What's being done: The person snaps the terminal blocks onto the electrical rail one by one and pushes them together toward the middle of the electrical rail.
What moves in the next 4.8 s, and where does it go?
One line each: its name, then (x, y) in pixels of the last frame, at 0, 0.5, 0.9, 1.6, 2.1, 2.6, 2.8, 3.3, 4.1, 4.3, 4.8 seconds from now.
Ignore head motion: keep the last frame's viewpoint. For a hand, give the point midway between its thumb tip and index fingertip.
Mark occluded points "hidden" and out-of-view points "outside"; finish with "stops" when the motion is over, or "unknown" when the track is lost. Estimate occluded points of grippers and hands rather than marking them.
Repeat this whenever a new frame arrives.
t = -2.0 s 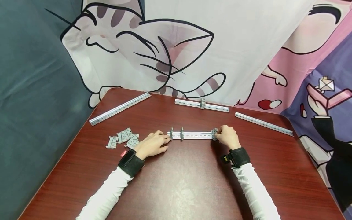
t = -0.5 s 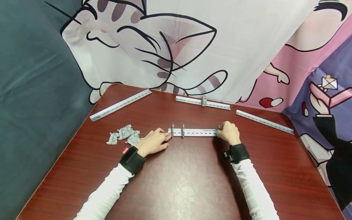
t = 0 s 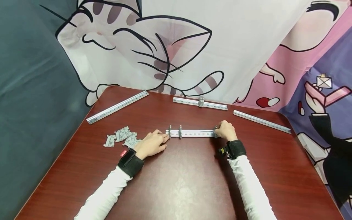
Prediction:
gray terminal block: (216, 132) (216, 132) (214, 132) (209, 131) (205, 132) stops
gray terminal block: (180, 132) (180, 132) (180, 132) (180, 132) (180, 132) (180, 132) (180, 132) (180, 132) (184, 131) (187, 131) (193, 131)
right hand: (215, 132) (213, 134) (213, 133) (207, 133) (204, 134) (202, 134) (201, 132) (178, 134) (182, 135) (185, 135) (192, 135)

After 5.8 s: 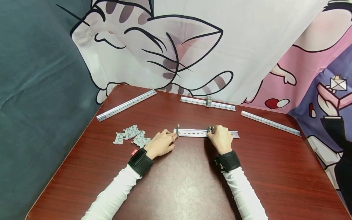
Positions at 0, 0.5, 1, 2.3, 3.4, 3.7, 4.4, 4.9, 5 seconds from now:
gray terminal block: (178, 131) (178, 131) (178, 131) (178, 129) (183, 129) (186, 129) (192, 130) (196, 130) (196, 130)
right hand: (208, 135) (208, 135) (199, 134) (174, 134) (180, 134) (183, 134) (189, 134) (193, 134) (194, 134)

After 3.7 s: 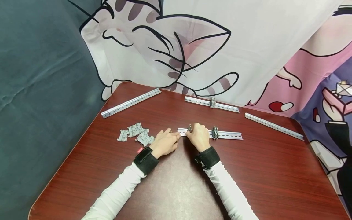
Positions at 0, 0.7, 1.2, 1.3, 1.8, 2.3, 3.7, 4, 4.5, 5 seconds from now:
gray terminal block: (190, 129) (196, 130) (200, 130) (200, 130) (204, 129) (206, 129) (212, 130) stops
right hand: (187, 134) (193, 134) (197, 134) (198, 134) (201, 134) (204, 134) (210, 134) stops

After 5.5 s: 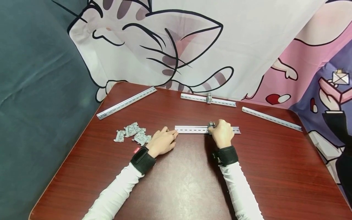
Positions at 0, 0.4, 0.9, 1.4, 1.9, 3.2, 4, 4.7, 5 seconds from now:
slotted metal rail: (207, 130) (207, 130) (207, 130) (207, 124) (206, 120) (206, 111) stops
gray terminal block: (214, 126) (215, 127) (213, 126) (213, 121) (212, 116) hidden hidden (211, 109) (211, 109)
gray terminal block: (212, 126) (212, 127) (211, 126) (211, 121) (210, 116) (210, 106) (210, 105) (209, 109) (209, 109)
gray terminal block: (210, 126) (210, 127) (210, 126) (209, 121) (208, 116) (208, 106) (209, 105) (208, 108) (208, 108)
left hand: (172, 139) (171, 135) (152, 139) (142, 145) (140, 152) (136, 160) (136, 162) (137, 164) (136, 166)
right hand: (209, 130) (208, 133) (209, 132) (207, 126) (206, 119) (206, 110) (206, 109) (251, 112) (251, 112)

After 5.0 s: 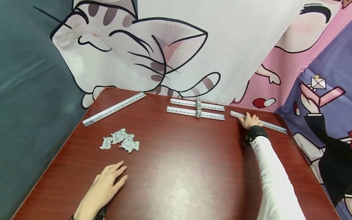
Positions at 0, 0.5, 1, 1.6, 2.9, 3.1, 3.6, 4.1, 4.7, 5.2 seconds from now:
slotted metal rail: (259, 122) (259, 124) (260, 130) (257, 135) (228, 135) (221, 133) (207, 131) (199, 129) (195, 128) (193, 128)
right hand: (239, 116) (240, 121) (239, 126) (235, 131) (206, 132) (200, 131) (185, 129) (177, 128) (172, 127) (171, 128)

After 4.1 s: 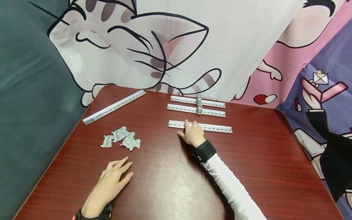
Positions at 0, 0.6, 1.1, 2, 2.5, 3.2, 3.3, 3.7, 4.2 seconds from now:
gray terminal block: (136, 144) (136, 144) (136, 144) (136, 143) (143, 142) (165, 136) (168, 136) (171, 133) (171, 125)
left hand: (128, 169) (128, 169) (130, 167) (133, 144) (140, 143) (163, 137) (165, 138) (168, 136) (160, 131)
right hand: (178, 125) (173, 125) (172, 126) (175, 128) (173, 129) (162, 130) (162, 131) (165, 132) (166, 123)

